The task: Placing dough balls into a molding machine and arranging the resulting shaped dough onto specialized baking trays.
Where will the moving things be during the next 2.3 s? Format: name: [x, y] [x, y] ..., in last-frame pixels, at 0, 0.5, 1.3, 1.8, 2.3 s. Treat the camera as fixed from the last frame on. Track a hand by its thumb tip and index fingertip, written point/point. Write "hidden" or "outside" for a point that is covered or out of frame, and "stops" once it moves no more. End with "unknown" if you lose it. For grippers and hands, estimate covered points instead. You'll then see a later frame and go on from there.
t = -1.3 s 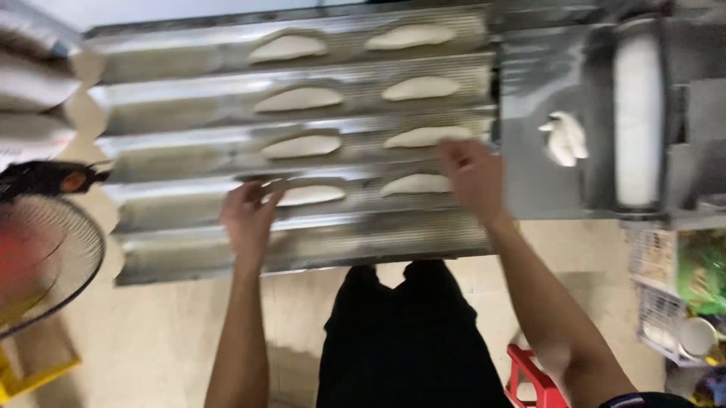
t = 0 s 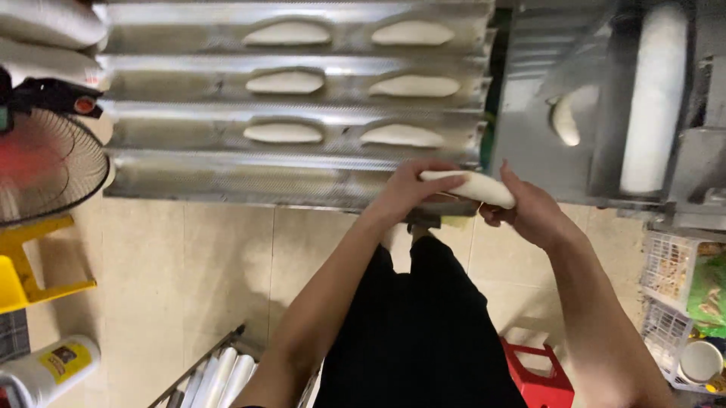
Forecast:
shaped white dough roll: [470, 186] [394, 186] [371, 178] stops
shaped white dough roll: [564, 119] [564, 119] [535, 139] [374, 149] [266, 163]
left hand: [455, 177]/[459, 168] [369, 180]/[371, 175] [405, 178]/[406, 163] [354, 145]/[369, 139] [254, 160]/[255, 156]
right hand: [503, 169]/[476, 199] [426, 193]/[426, 179] [561, 139]/[567, 135] [396, 160]/[402, 156] [292, 173]/[295, 155]

